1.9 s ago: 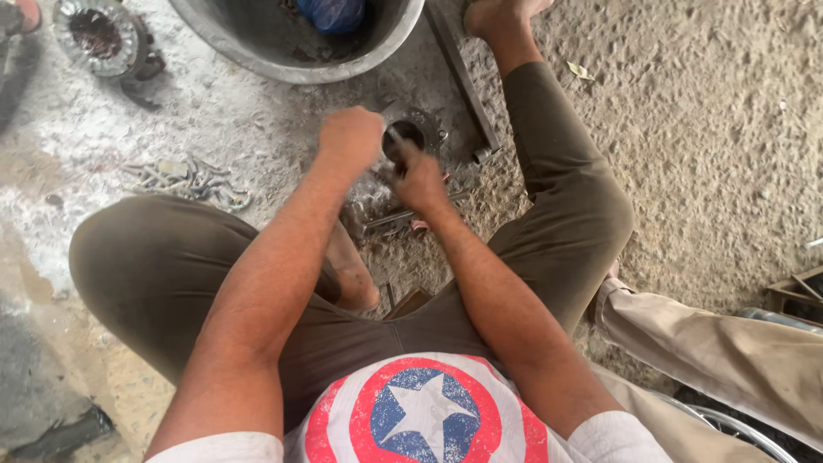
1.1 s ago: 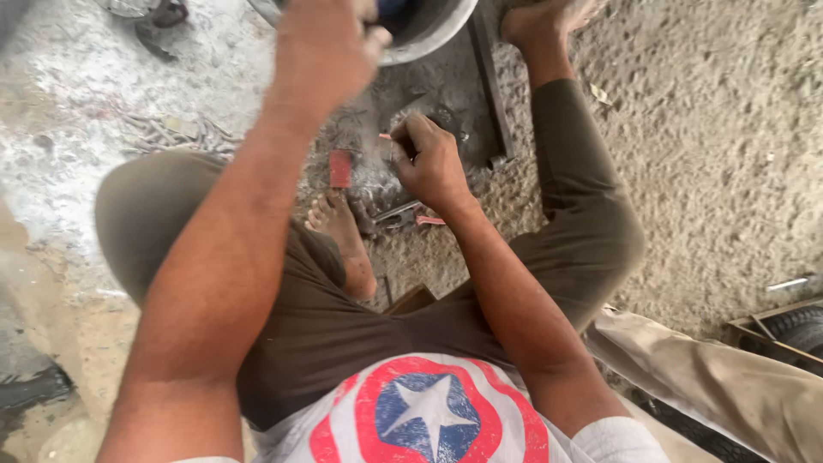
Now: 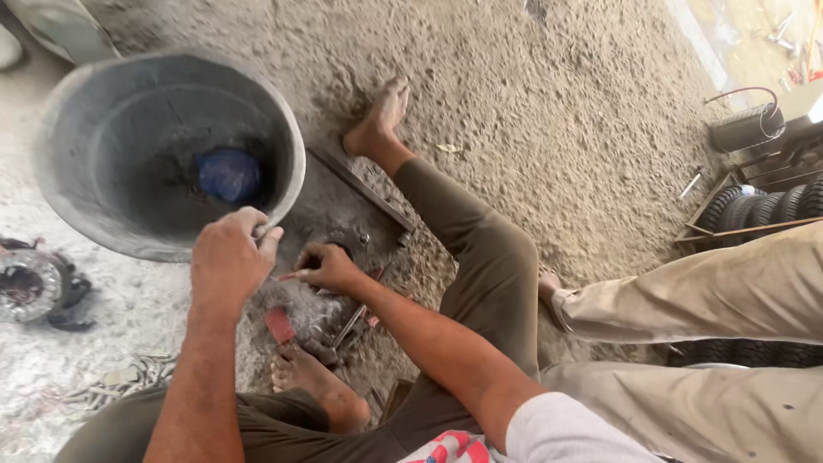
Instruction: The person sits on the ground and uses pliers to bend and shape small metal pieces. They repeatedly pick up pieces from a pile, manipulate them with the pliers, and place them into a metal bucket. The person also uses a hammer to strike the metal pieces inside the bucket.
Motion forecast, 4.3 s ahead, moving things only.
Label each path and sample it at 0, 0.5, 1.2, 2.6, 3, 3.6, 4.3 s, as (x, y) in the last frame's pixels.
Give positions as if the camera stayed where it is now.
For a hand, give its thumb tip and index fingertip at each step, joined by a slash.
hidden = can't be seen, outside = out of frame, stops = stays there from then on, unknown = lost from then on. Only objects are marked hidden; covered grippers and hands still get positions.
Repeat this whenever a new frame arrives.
short copper wire piece: (289, 275) (298, 275) (311, 275) (322, 242) (303, 272) (309, 270) (301, 268)
left hand: (281, 231)/(265, 224) (291, 228)/(271, 220) (294, 233)/(271, 230) (313, 253)/(311, 240) (263, 206)/(243, 218) (269, 216)/(252, 212) (281, 222)/(261, 220)
right hand: (286, 277)/(299, 267) (296, 280)/(302, 262) (317, 271)/(320, 266) (331, 231)/(333, 227) (315, 270)/(308, 268) (308, 266)/(309, 262) (307, 266)/(308, 262)

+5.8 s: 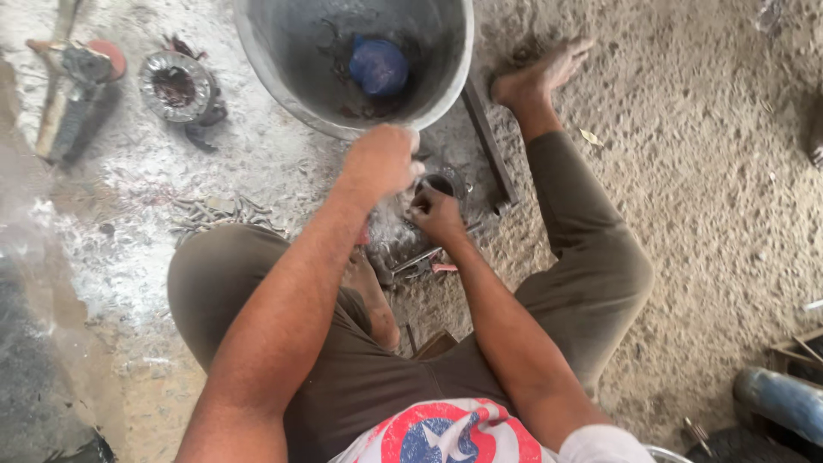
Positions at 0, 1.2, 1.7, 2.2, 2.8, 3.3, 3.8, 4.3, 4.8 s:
short grey sheathed wire piece: hidden hidden hidden hidden hidden hidden (225, 262) (227, 278) (215, 259)
left hand: (418, 169)/(405, 155) (358, 159)/(341, 160) (374, 173)/(355, 144) (171, 226)/(165, 231) (211, 332)/(209, 337) (228, 289)/(218, 291) (229, 259)/(224, 261) (228, 276)/(223, 271) (206, 259)/(205, 247)
right hand: (409, 198)/(410, 191) (458, 215)/(462, 206) (463, 218)/(465, 209) (468, 218)/(471, 210) (465, 226)/(466, 214) (466, 227)/(474, 218) (470, 226)/(478, 217) (475, 225)/(480, 219) (454, 227)/(460, 220)

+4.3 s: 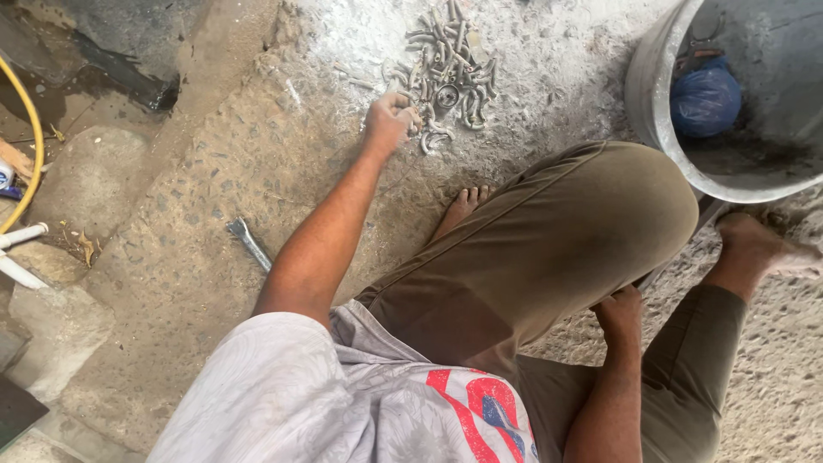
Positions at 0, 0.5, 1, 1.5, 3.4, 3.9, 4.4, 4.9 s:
short grey sheathed wire piece: (410, 108) (431, 87) (741, 37) (729, 205) (597, 218) (691, 207) (739, 235) (716, 233)
left hand: (414, 108)/(414, 100) (430, 81)/(434, 70) (727, 62)/(759, 51) (716, 211)/(730, 215) unknown
right hand: (593, 288)/(597, 288) (591, 276)/(596, 275) (594, 269)/(597, 269) (588, 270)/(591, 271) (606, 219)/(612, 223) (659, 247)/(672, 245) (522, 253)/(523, 233) (520, 260)/(527, 249)

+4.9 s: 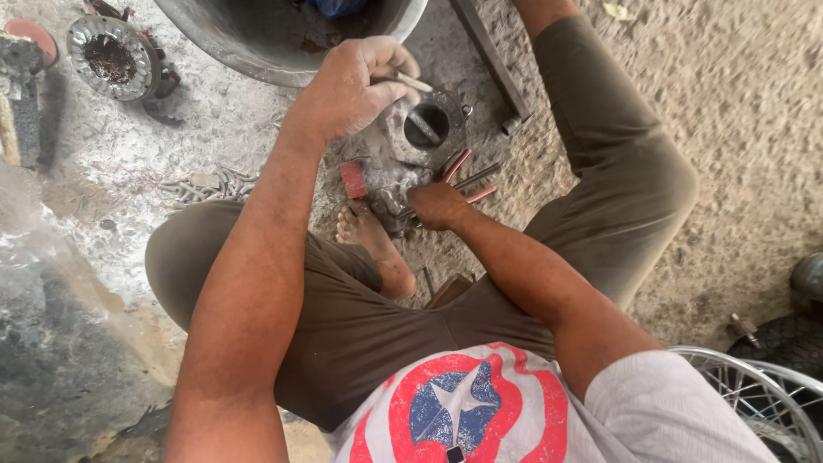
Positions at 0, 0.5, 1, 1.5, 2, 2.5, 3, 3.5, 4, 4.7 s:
metal-handled hammer: (431, 201) (466, 157) (496, 110) (496, 105) (493, 95) (472, 93) (442, 109) (457, 100) (437, 112) (419, 140)
short grey sheathed wire piece: (411, 82) hidden hidden hidden (386, 113) (394, 118) (393, 120) (396, 114) (400, 112) hidden
left hand: (405, 92)/(411, 82) (348, 130)/(349, 123) (310, 86)/(297, 67) (310, 31)/(280, 19) (380, 103)/(376, 94) (397, 108)/(388, 108) (397, 109)/(388, 110) (396, 108)/(387, 105) (402, 107)/(387, 104) (396, 113)/(387, 101)
right hand: (420, 213)/(415, 199) (469, 176)/(476, 170) (474, 117)/(482, 130) (474, 116)/(477, 126) (472, 114)/(474, 121) (464, 119)/(461, 137) (433, 121)/(429, 118) (438, 107)/(434, 122) (427, 122)/(428, 115) (410, 143)/(421, 147)

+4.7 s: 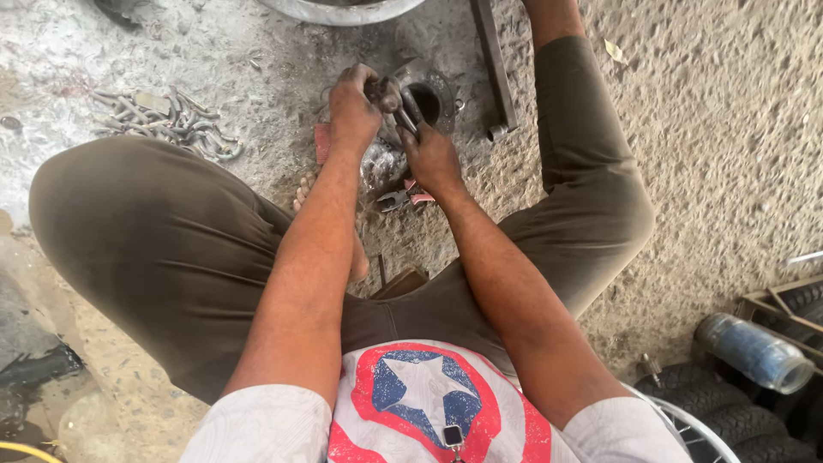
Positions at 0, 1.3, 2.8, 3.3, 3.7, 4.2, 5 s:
metal-handled hammer: (403, 118) (414, 109) (407, 113) (420, 106) (414, 110) (414, 109) (412, 164)
short grey sheathed wire piece: hidden (384, 89) (379, 93) (384, 89) (380, 90) (381, 90) (392, 71)
right hand: (394, 119)/(403, 127) (400, 110)/(411, 136) (397, 113)/(404, 131) (407, 104)/(413, 129) (398, 105)/(414, 125) (402, 109)/(410, 131) (386, 160)/(404, 152)

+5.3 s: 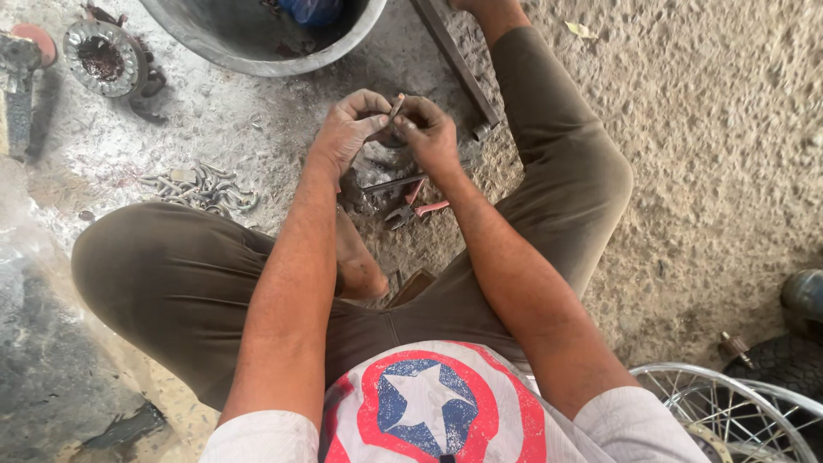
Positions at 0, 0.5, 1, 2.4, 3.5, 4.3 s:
short grey sheathed wire piece: (396, 107) (392, 108) (379, 121) (366, 107) hidden (374, 128)
left hand: (395, 109)/(394, 99) (370, 98)/(368, 88) (330, 60)/(323, 69) (346, 75)/(345, 63) (365, 76)/(360, 64) (356, 72)/(352, 58)
right hand: (390, 116)/(393, 99) (387, 118)/(393, 108) (388, 139)/(386, 131) (368, 103)/(375, 103) (368, 129)/(374, 126) (369, 127)/(375, 122)

